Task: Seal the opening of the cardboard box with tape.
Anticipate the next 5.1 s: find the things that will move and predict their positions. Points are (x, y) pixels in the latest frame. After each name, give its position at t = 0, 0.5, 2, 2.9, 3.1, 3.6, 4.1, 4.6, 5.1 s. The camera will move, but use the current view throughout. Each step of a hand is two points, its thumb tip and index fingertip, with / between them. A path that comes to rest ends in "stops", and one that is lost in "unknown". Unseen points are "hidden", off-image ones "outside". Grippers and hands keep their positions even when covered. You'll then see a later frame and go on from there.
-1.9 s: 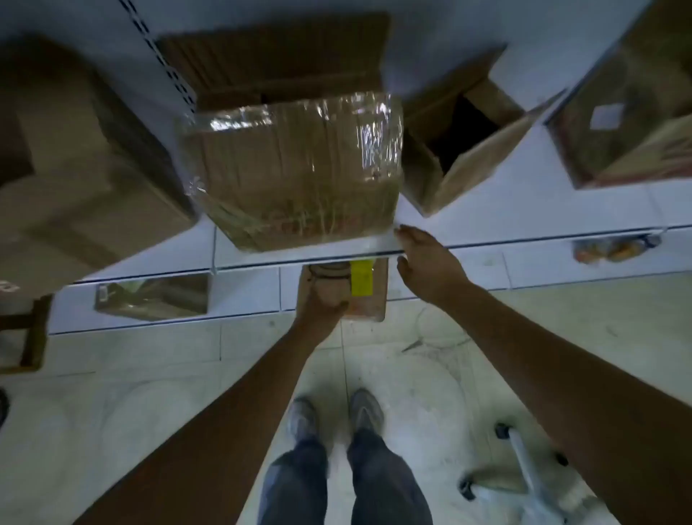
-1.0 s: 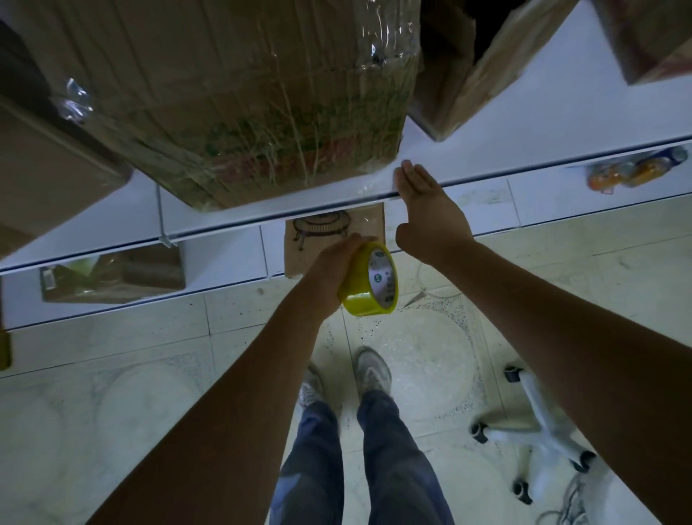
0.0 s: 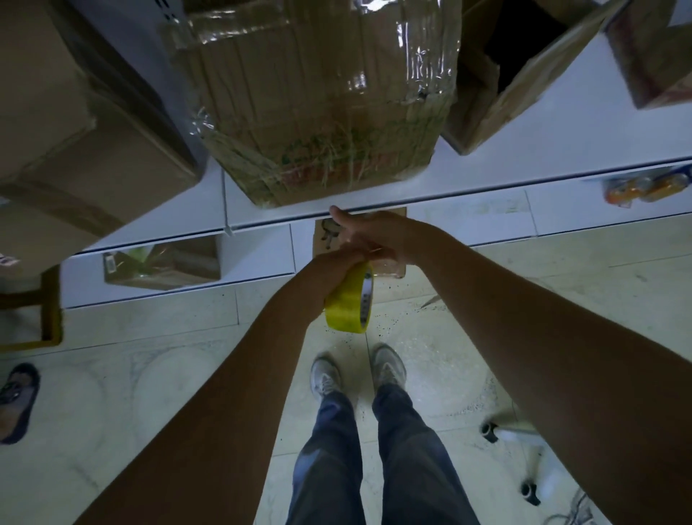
yellow roll of packing tape: (349, 298) (334, 318) hidden hidden hidden hidden hidden hidden hidden
left hand: (373, 248)/(370, 260) (358, 250)/(364, 261) unknown
right hand: (320, 210)/(339, 256) (372, 229)/(361, 223) unknown

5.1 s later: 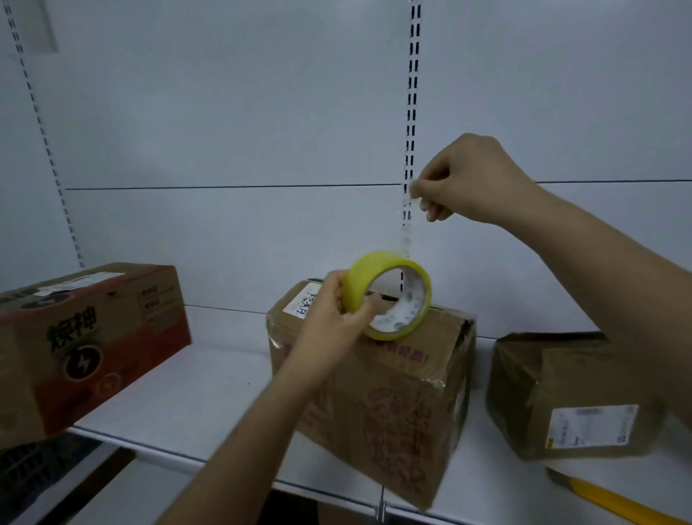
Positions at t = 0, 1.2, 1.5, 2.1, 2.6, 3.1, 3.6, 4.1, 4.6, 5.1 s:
yellow roll of packing tape: (387, 296) (392, 282) (401, 289) (403, 290) (403, 288) (418, 295) (358, 287) (373, 289) (305, 285) (283, 318)
left hand: (380, 297)/(367, 285) (383, 269)/(390, 272) (396, 281)/(392, 287) (391, 282)/(386, 290) (405, 287)/(401, 299) (398, 292)/(395, 304) (345, 286)/(353, 288) (359, 292)/(366, 298) (277, 271)/(292, 262) (253, 316)/(275, 293)
right hand: (423, 189)/(422, 205) (484, 315)/(474, 315) (492, 330)/(480, 332) (497, 350)/(487, 350) (500, 341)/(498, 333) (472, 313)/(470, 340) (420, 326)/(442, 335) (366, 336)/(389, 297) (371, 333)/(389, 301) (366, 331)/(369, 305)

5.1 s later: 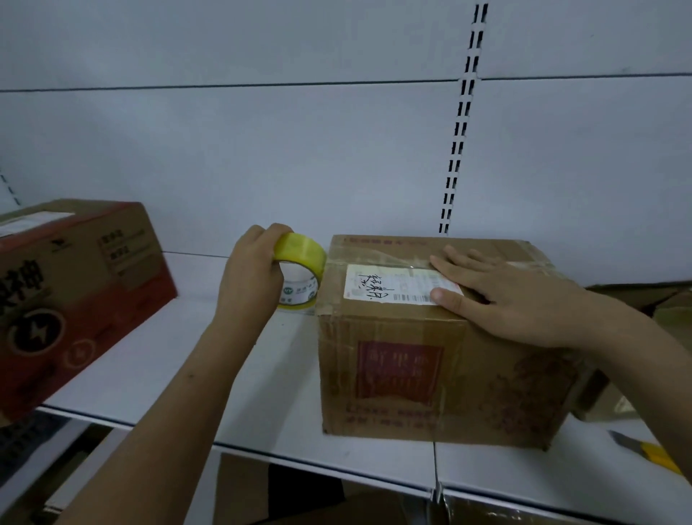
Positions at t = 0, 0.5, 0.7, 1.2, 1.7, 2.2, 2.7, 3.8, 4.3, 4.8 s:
yellow roll of packing tape: (299, 271) (286, 284) (280, 294) (279, 312) (245, 394) (386, 522) (467, 524) (471, 524) outside outside
brown cardboard box with pink print and white labels: (446, 344) (446, 344) (446, 344) (434, 337) (380, 393) (434, 441) (480, 436) stops
yellow utility knife: (654, 454) (654, 454) (654, 454) (654, 454) (654, 454) (654, 454) (654, 454) (673, 495) (521, 468) (679, 523)
left hand: (261, 269)/(287, 239) (251, 265)/(280, 230) (251, 280)/(283, 239) (284, 285)/(309, 267) (281, 336)/(284, 364) (417, 454)/(425, 446) (473, 435)/(484, 441) (475, 440)/(473, 442) (469, 438)/(471, 456) (497, 491)/(497, 506)
right hand: (436, 294)/(422, 254) (329, 294)/(322, 249) (334, 288)/(325, 248) (303, 295)/(322, 298) (300, 367)/(261, 287) (396, 407)/(384, 323) (456, 362)/(424, 308) outside/(646, 450) (523, 443)/(555, 445) (686, 524)/(649, 467)

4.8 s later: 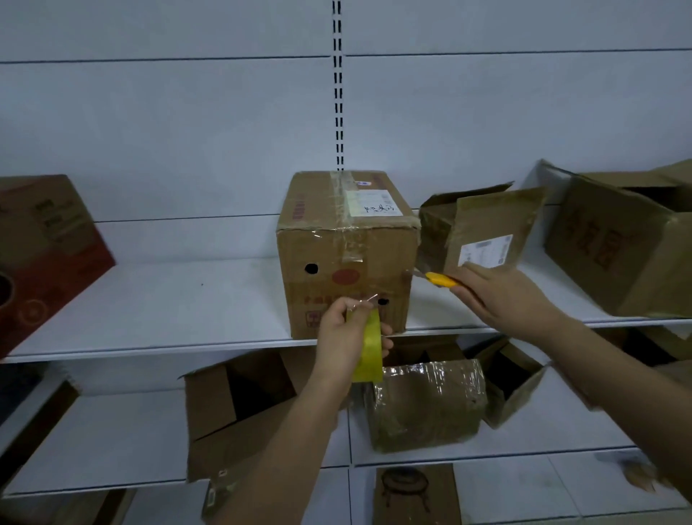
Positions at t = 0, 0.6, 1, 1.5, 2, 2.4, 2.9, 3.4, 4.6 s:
yellow roll of packing tape: (368, 345) (356, 346) (345, 343) (336, 340) (325, 321) (313, 265) (212, 231) (237, 234) (278, 240)
yellow utility knife: (441, 279) (454, 305) stops
left hand: (369, 303)/(370, 311) (357, 301)/(360, 308) (345, 296)/(348, 304) (336, 296)/(340, 302) (344, 273)/(339, 286) (349, 282)/(363, 219) (252, 248)/(258, 219) (269, 248)/(276, 227) (305, 253)/(298, 230)
right hand: (451, 287)/(446, 275) (442, 284)/(437, 272) (335, 232)/(342, 214) (336, 257)/(338, 214) (333, 276)/(331, 263) (377, 221)/(375, 227) (454, 208)/(452, 213) (431, 225)/(426, 231) (320, 234)/(313, 198)

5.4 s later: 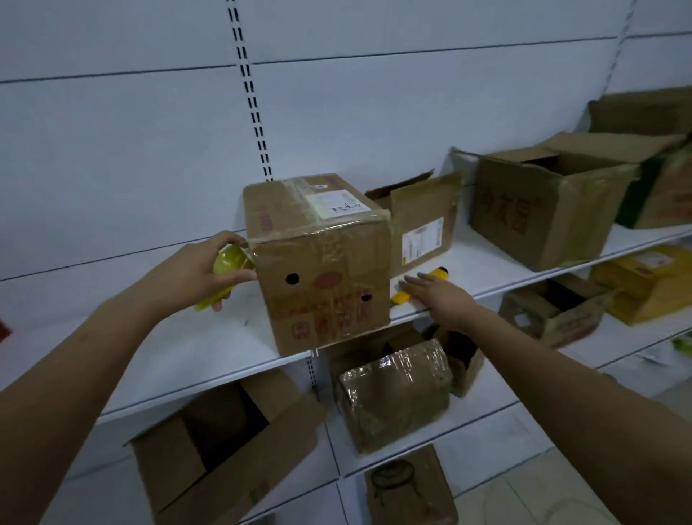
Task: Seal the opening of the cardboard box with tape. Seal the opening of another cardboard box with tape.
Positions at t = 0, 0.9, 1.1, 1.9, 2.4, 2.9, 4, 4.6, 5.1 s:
yellow roll of packing tape: (225, 273) (382, 285) (370, 282) (345, 306) (344, 317) (321, 331) (93, 377) outside (7, 340)
brown cardboard box with pink print and white labels: (318, 262) (384, 242) (383, 240) (388, 248) stops
yellow utility knife: (419, 286) (434, 191) (421, 207) (426, 298) (410, 220) (398, 225) (280, 305) stops
left hand: (258, 274)/(251, 249) (402, 273)/(388, 237) (391, 262)/(377, 242) (374, 284)/(371, 288) (367, 286)/(363, 294) (340, 288)/(339, 299) (81, 342)/(93, 339) outside outside
right hand: (433, 317)/(403, 282) (402, 220)/(422, 191) (402, 227)/(419, 205) (422, 312)/(431, 314) (407, 242)/(420, 231) (404, 255)/(416, 230) (214, 291)/(214, 272) outside (100, 234)/(106, 189)

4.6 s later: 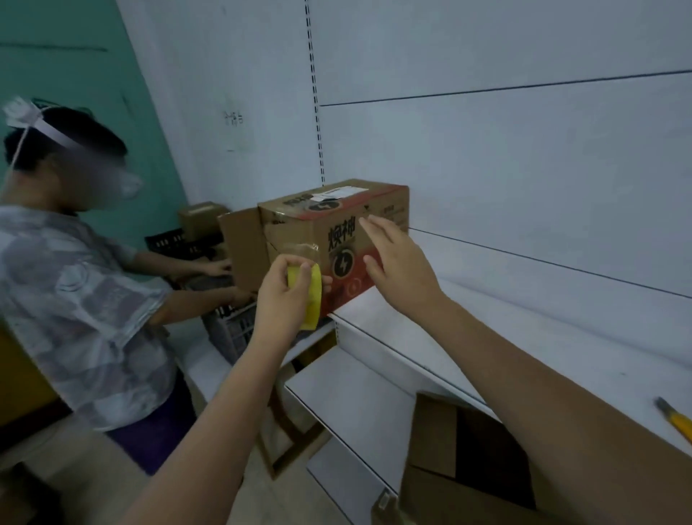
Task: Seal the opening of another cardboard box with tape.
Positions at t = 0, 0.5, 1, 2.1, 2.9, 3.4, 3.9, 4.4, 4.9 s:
yellow roll of packing tape: (307, 296) (439, 294) outside (348, 355) (357, 279) (350, 258) (352, 227) (364, 234) hidden
brown cardboard box with pink print and white labels: (688, 344) (688, 344) outside (433, 284) (427, 294) stops
left hand: (307, 260)/(314, 267) (448, 262)/(448, 267) outside (356, 311)/(358, 316) (396, 243)/(393, 255) (389, 266)/(405, 244) (379, 248)/(382, 218) (390, 251)/(388, 229) (404, 249)/(433, 209)
right hand: (370, 255)/(366, 220) (535, 241)/(564, 199) outside (386, 280)/(391, 231) (387, 225)/(395, 209) (468, 249)/(474, 258) (501, 263)/(502, 273) (492, 267)/(490, 274) (511, 282)/(545, 241)

